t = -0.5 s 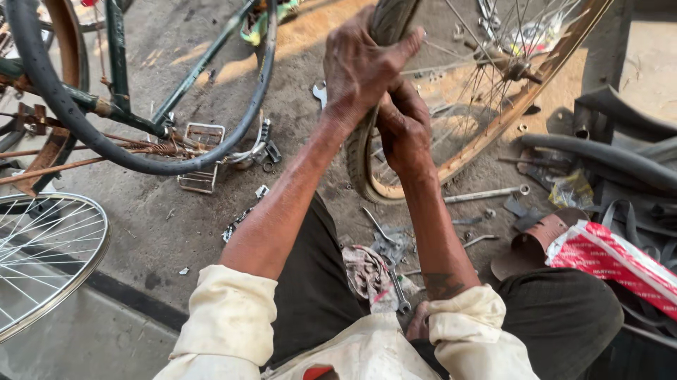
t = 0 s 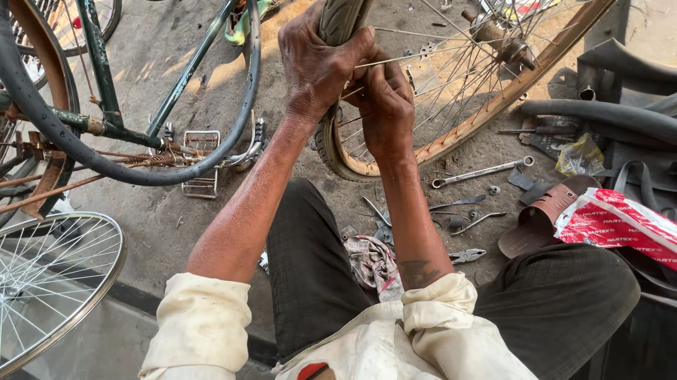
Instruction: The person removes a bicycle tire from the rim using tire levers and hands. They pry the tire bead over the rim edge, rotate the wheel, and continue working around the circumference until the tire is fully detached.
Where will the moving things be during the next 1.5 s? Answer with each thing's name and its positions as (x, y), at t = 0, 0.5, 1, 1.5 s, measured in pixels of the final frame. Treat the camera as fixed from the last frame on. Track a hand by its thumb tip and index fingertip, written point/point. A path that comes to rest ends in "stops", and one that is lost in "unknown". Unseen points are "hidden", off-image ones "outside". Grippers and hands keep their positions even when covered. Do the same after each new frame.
rusty bicycle wheel with worn tire: (481, 53) (480, 51) (483, 43) (484, 39)
left hand: (371, 30)/(353, 20) (373, 24)/(353, 23) (384, 13)/(365, 20) (392, 9)/(373, 2)
right hand: (382, 66)/(363, 58) (357, 71)/(354, 35) (353, 73)/(358, 38) (362, 72)/(367, 36)

